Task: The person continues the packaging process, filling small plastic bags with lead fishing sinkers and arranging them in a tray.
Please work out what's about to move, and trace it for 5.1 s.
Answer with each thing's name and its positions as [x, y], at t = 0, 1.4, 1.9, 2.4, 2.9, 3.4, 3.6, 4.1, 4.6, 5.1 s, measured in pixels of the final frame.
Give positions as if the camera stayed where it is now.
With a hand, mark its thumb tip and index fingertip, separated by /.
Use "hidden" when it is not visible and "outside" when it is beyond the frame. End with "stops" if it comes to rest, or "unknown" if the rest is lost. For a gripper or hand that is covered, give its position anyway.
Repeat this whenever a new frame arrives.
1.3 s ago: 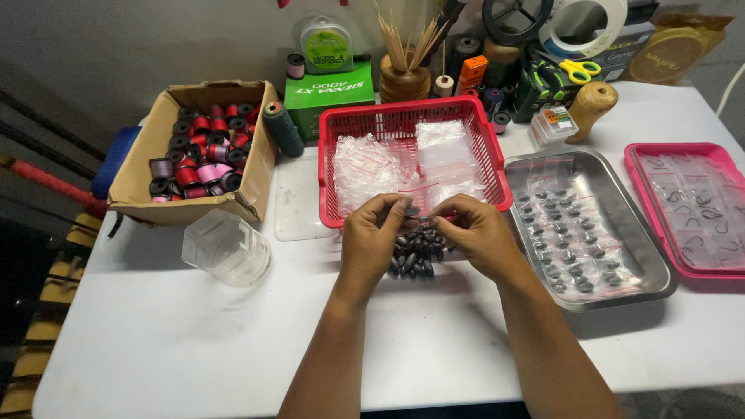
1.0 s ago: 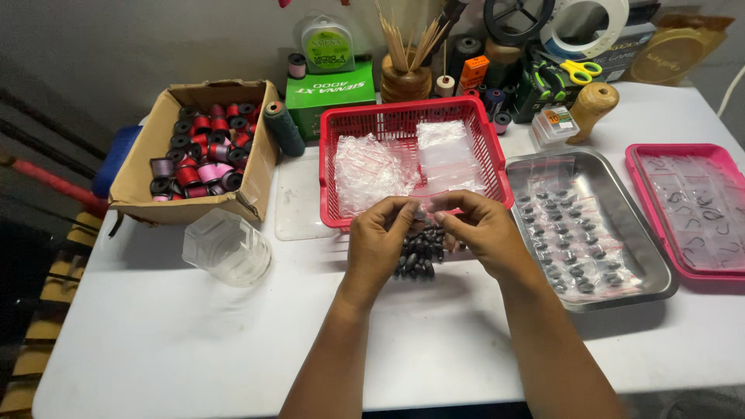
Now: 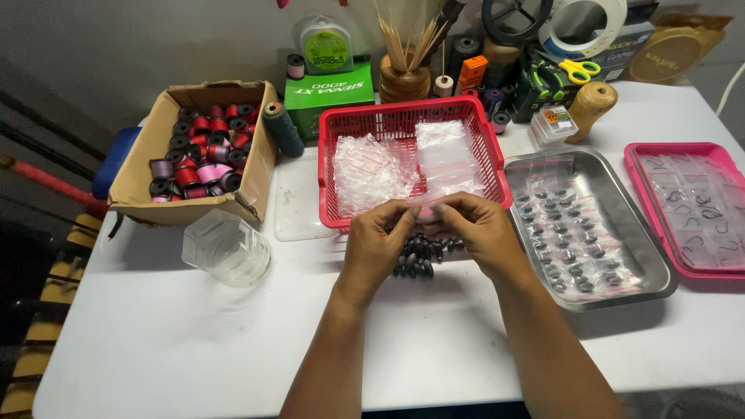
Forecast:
left hand: [419, 209]/[424, 211] [411, 200]/[419, 205] [414, 204]/[421, 209] [417, 205]/[426, 205] [419, 204]/[429, 204] [423, 204]/[432, 202] [427, 207]/[436, 205] [426, 208]/[436, 206] [431, 209]/[440, 207] [431, 216]/[433, 207]

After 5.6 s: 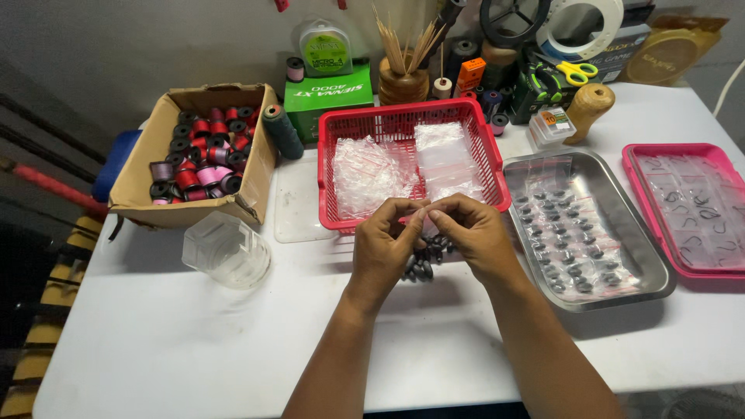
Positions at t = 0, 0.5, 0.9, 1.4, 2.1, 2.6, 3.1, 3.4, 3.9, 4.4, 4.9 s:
small clear zip bag with a lead sinker: [427, 219] [425, 219] [426, 218] [428, 218] [411, 209] [437, 203] [431, 221] stops
left hand: [423, 213]/[423, 211] [424, 214]/[423, 213] [420, 214]/[419, 213] [421, 210]/[421, 210] [408, 203]/[408, 202] [431, 218]/[438, 188] [424, 209]/[415, 198] [427, 210]/[422, 212] [420, 205]/[416, 207] [428, 213]/[422, 211] [429, 213]/[423, 210]
right hand: [425, 214]/[423, 208] [424, 214]/[421, 208] [427, 211]/[422, 206] [432, 213]/[426, 206] [422, 221]/[412, 200] [440, 206]/[437, 192] [442, 208]/[429, 207] [430, 215]/[428, 209] [428, 208]/[420, 202] [432, 209]/[425, 203] [428, 213]/[425, 206]

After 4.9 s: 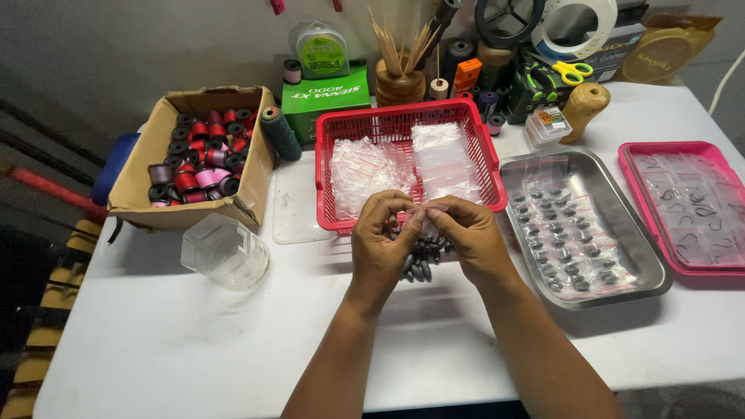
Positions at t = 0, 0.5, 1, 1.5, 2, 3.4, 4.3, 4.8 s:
left hand: [425, 212]/[418, 209] [422, 212]/[417, 214] [420, 208]/[415, 210] [418, 208]/[412, 210] [417, 208]/[413, 210] [410, 206]/[408, 207] [416, 210]/[414, 207] [442, 239]/[435, 214]
right hand: [425, 213]/[422, 206] [424, 213]/[421, 206] [428, 208]/[421, 202] [431, 210]/[422, 201] [432, 209]/[425, 200] [431, 208]/[424, 204] [445, 206]/[434, 205] [457, 202]/[444, 198]

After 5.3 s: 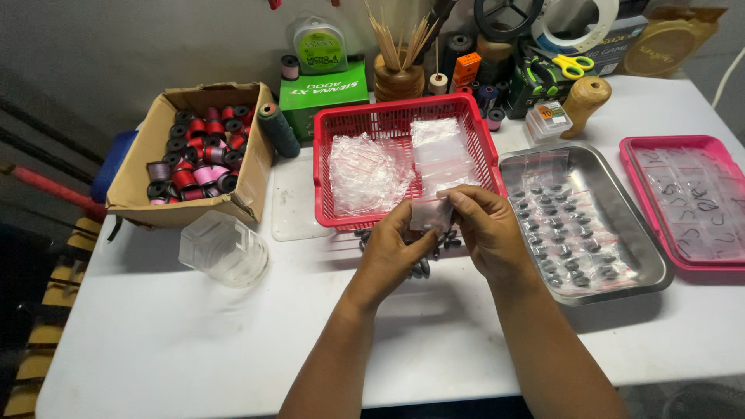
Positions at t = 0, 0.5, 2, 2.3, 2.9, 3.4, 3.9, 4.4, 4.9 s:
left hand: [439, 233]/[434, 214] [444, 234]/[437, 213] [445, 230]/[440, 220] [444, 231]/[441, 220] [442, 230]/[440, 217] [442, 234]/[440, 221] [443, 234]/[441, 223] [442, 233]/[440, 227] [441, 235]/[439, 228]
right hand: [455, 197]/[443, 193] [458, 193]/[445, 190] [449, 214]/[451, 160] [440, 224]/[434, 191] [439, 222]/[438, 219] [440, 219]/[441, 218] [435, 220]/[437, 219] [437, 218]/[432, 218] [439, 216]/[430, 216]

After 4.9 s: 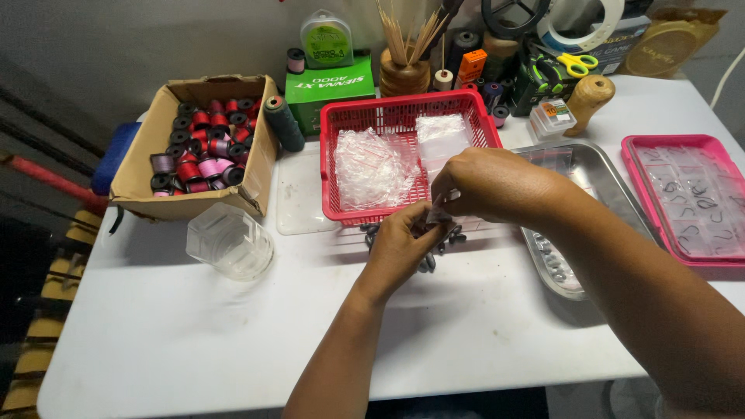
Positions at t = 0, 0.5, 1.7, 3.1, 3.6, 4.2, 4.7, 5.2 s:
small clear zip bag with a lead sinker: [441, 207] [441, 207] [442, 206] [451, 212] [471, 185] [471, 196] [459, 210] [460, 211]
left hand: [450, 229]/[447, 222] [449, 229]/[449, 220] [451, 228]/[448, 221] [460, 268]/[463, 253] [459, 270]/[464, 256] [461, 245]/[457, 222] [459, 235]/[458, 230] [458, 236]/[458, 216]
right hand: [449, 209]/[439, 210] [451, 209]/[443, 212] [450, 209]/[443, 211] [458, 201]/[441, 198] [470, 185]/[463, 182] [467, 201]/[460, 205] [460, 213]/[452, 218] [460, 213]/[457, 219]

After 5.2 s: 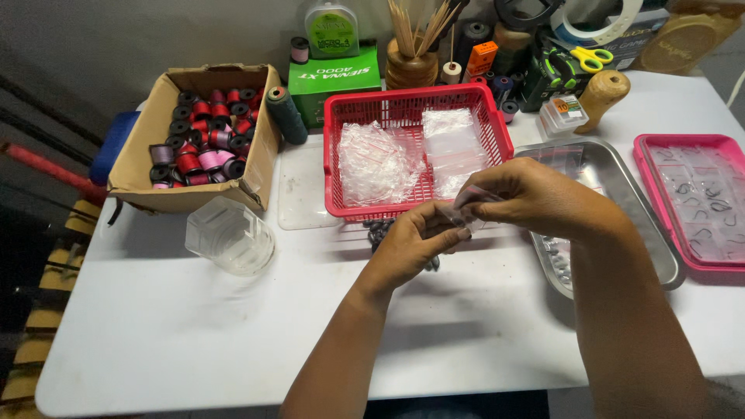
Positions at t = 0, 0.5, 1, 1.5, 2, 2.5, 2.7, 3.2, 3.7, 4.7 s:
small clear zip bag with a lead sinker: [468, 209] [450, 189] [453, 190] [457, 192] [498, 193] [506, 217] [493, 230] [484, 236] [490, 222] [474, 186]
left hand: [466, 235]/[465, 215] [450, 211]/[453, 203] [454, 212]/[448, 207] [461, 217]/[455, 204] [387, 182]/[391, 183] [364, 205]/[365, 206] stops
right hand: [468, 212]/[465, 218] [482, 187]/[468, 148] [460, 192]/[451, 175] [466, 190]/[456, 188] [497, 196]/[503, 198] [519, 216]/[528, 225] [512, 230]/[498, 230] [502, 235]/[485, 228] [510, 233]/[503, 224] [492, 181]/[486, 171]

